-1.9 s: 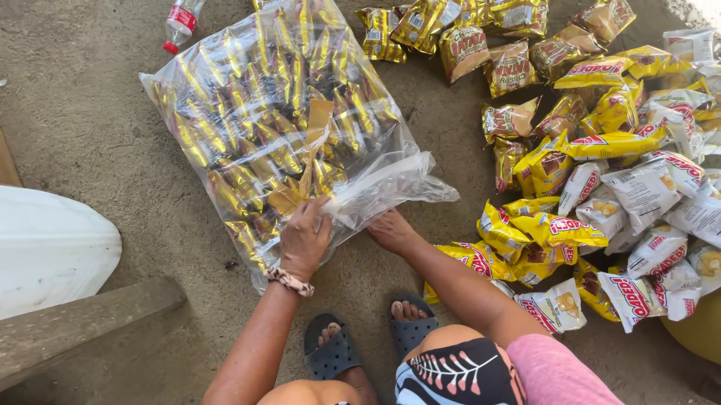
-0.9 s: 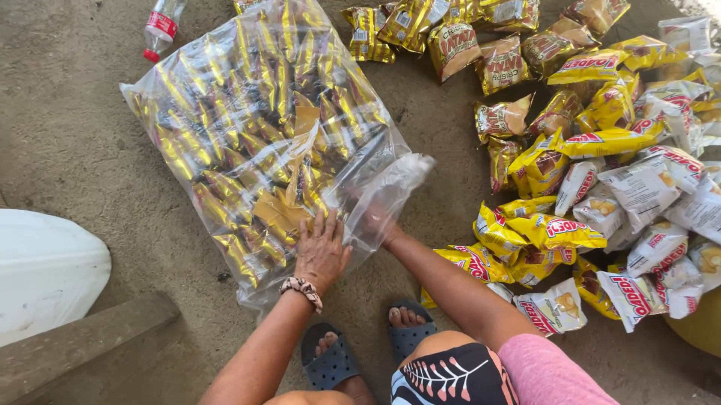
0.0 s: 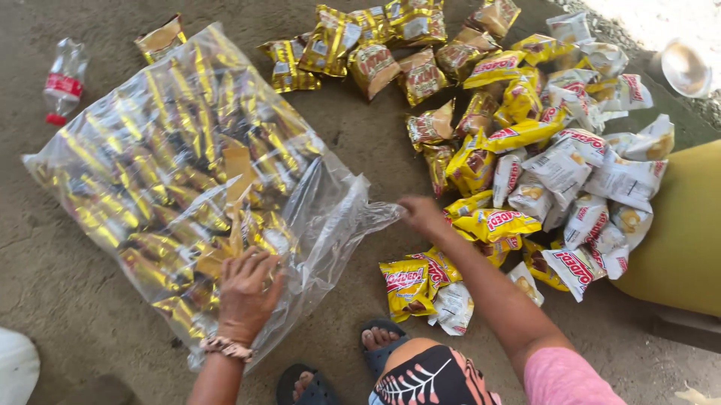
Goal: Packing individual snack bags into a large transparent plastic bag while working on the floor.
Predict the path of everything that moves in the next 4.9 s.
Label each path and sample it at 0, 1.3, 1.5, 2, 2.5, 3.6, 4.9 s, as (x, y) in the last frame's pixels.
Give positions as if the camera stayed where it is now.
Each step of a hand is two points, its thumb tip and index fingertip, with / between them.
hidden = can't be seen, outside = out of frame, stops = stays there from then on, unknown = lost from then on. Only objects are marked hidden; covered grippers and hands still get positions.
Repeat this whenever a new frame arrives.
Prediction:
large transparent plastic bag of snacks: (197, 191) (215, 191) stops
gold and brown Patata snack bag: (430, 125) (342, 148) (307, 173) (310, 206) (309, 211) (322, 185) (264, 196)
left hand: (285, 275)/(277, 257) (305, 163)/(256, 147) (295, 159)/(244, 160) (296, 188)/(273, 185) (244, 182)/(262, 180) (269, 191)/(277, 201) (270, 176)/(237, 175)
right hand: (401, 212)/(397, 203) (361, 146)/(361, 128) (336, 158)/(331, 152) (357, 163)/(335, 163) (355, 165)/(339, 166) (375, 153)/(363, 157) (306, 222)/(294, 216)

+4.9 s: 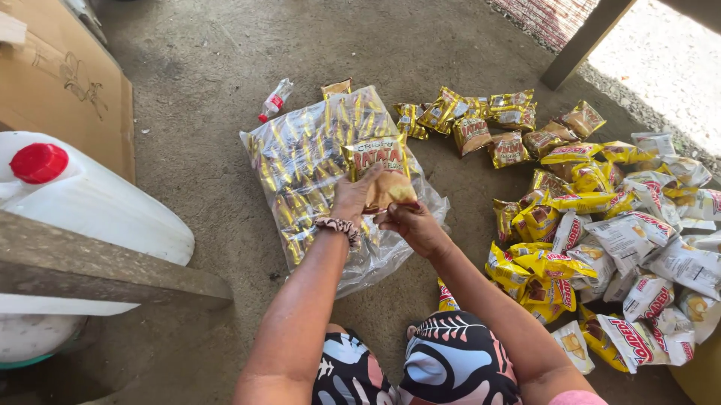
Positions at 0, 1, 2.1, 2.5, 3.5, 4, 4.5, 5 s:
large transparent plastic bag of snacks: (332, 186) (333, 197) (335, 193) (335, 189) (338, 186) (341, 192) (331, 186) (348, 184)
gold and brown Patata snack bag: (381, 171) (474, 263) (387, 226) (374, 210) (387, 217) stops
gold and brown Patata snack bag: (471, 135) (471, 135) (471, 135) (471, 135) (471, 135) (473, 147) (469, 169) (495, 179)
left hand: (384, 167)/(357, 171) (395, 294)/(390, 255) (383, 263)/(386, 256) (386, 271)/(389, 266) (366, 259)/(365, 257) (358, 252)/(359, 248) (359, 247)/(360, 242) (343, 241)/(346, 237)
right hand: (397, 205)/(390, 199) (481, 287)/(485, 279) (398, 274)/(405, 255) (376, 245)/(381, 225) (475, 194)/(483, 179) (473, 159)/(465, 132) (458, 195)/(469, 166) (486, 201)/(483, 192)

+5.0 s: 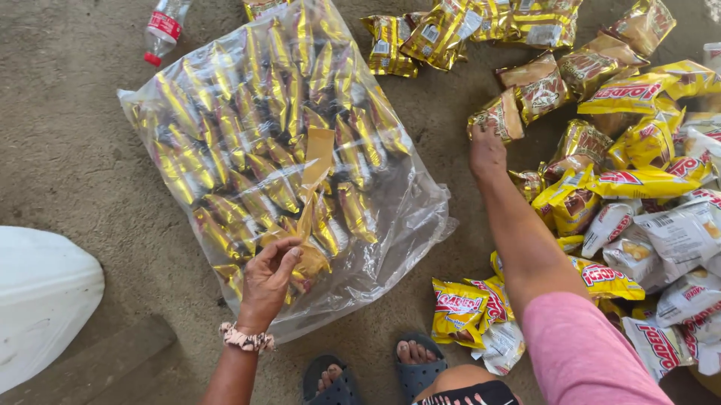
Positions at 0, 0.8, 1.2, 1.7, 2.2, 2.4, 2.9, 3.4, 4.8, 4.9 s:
large transparent plastic bag of snacks: (287, 169) (258, 301) stops
gold and brown Patata snack bag: (496, 118) (319, 189) (282, 182) (300, 201) (301, 219) (311, 208) (342, 209) (347, 199) (373, 213) (423, 224)
left hand: (294, 253)/(298, 242) (311, 159)/(297, 128) (246, 139)/(260, 137) (231, 146)/(251, 157) (267, 161)/(254, 171) (238, 154)/(258, 159) (269, 150)/(267, 146) (333, 187)/(317, 151) (363, 223)/(336, 167) (383, 249)/(367, 183)
right hand: (479, 141)/(477, 129) (411, 134)/(411, 126) (341, 162)/(341, 164) (356, 167)/(354, 187) (357, 140)/(353, 136) (370, 134)/(361, 138) (415, 116)/(416, 119) (438, 115)/(420, 133) (415, 169)/(394, 165) (444, 181)/(422, 178)

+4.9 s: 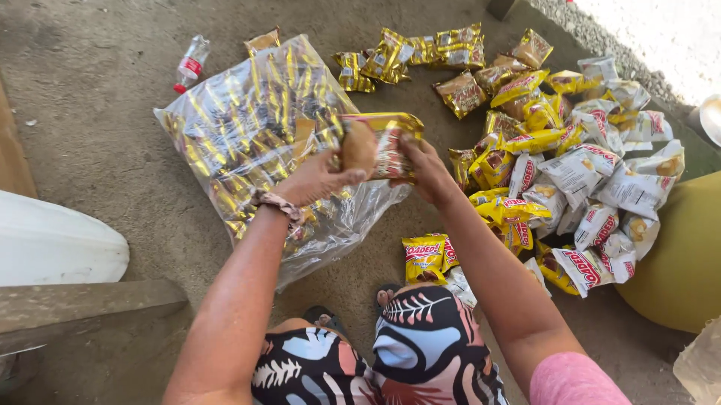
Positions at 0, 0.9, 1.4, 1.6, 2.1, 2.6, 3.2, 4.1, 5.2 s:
large transparent plastic bag of snacks: (276, 155) (283, 142) (278, 148) (283, 150) (274, 152) (275, 159) (279, 155) (269, 151) (275, 158)
gold and brown Patata snack bag: (380, 146) (400, 221) (354, 189) (348, 193) (340, 189) (355, 189) stops
left hand: (357, 174)/(347, 145) (360, 191)/(360, 184) (357, 204)/(359, 196) (360, 221)/(367, 220) (355, 227)/(362, 227) (349, 226)/(364, 207) (345, 221)/(358, 205) (350, 228)/(359, 219) (350, 227)/(358, 216)
right hand: (399, 141)/(386, 145) (414, 239)/(418, 221) (360, 215)/(365, 198) (355, 213)/(351, 202) (347, 223)/(356, 202) (394, 204)/(406, 185) (443, 208)/(442, 208) (394, 117)/(391, 115) (414, 92)/(432, 65)

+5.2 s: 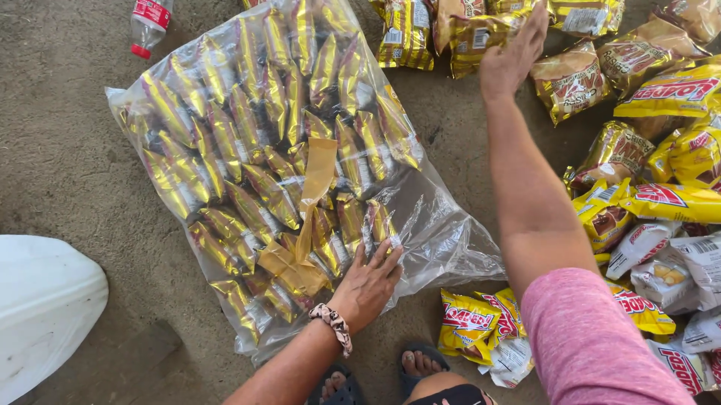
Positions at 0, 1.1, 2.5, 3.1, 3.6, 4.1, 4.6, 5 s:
large transparent plastic bag of snacks: (282, 174) (311, 216) stops
gold and brown Patata snack bag: (484, 40) (502, 322) (424, 278) (437, 229) (402, 272) (372, 263) (349, 291) (370, 311)
left hand: (383, 287)/(396, 267) (447, 282)/(447, 234) (245, 275)/(327, 231) (328, 227)/(324, 207) (306, 216)/(296, 216) (280, 204)/(280, 208) (236, 222)/(238, 220) (259, 224)/(266, 209)
right hand: (504, 51)/(548, 7) (526, 302)/(523, 302) (436, 268)/(422, 225) (440, 248)/(440, 211) (517, 272)/(501, 229) (450, 226)/(455, 230) (388, 292)/(409, 237) (400, 323)/(374, 255)

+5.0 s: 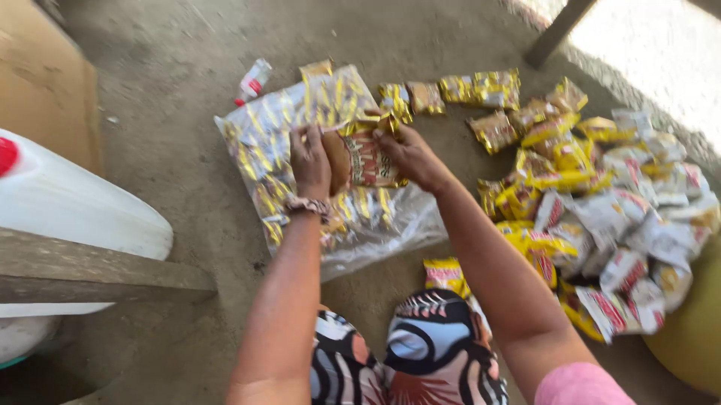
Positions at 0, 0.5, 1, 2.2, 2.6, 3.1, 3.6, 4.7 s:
gold and brown Patata snack bag: (363, 158) (478, 262) (426, 253) (404, 202) (394, 185) (391, 187) (397, 188) hidden
gold and brown Patata snack bag: (490, 197) (490, 197) (490, 197) (490, 197) (490, 197) (490, 197) (493, 192) (441, 174)
left hand: (311, 126)/(313, 129) (409, 263)/(413, 232) (388, 219)/(389, 217) (410, 241)/(421, 235) (413, 242)/(421, 241) (406, 242)/(415, 241) (405, 237)/(412, 236) (434, 167)/(428, 169)
right hand: (376, 136)/(366, 115) (492, 269)/(497, 254) (438, 251)/(438, 241) (389, 243)/(403, 216) (390, 244)/(399, 218) (398, 239)/(401, 216) (477, 218)/(480, 201) (468, 156)/(465, 144)

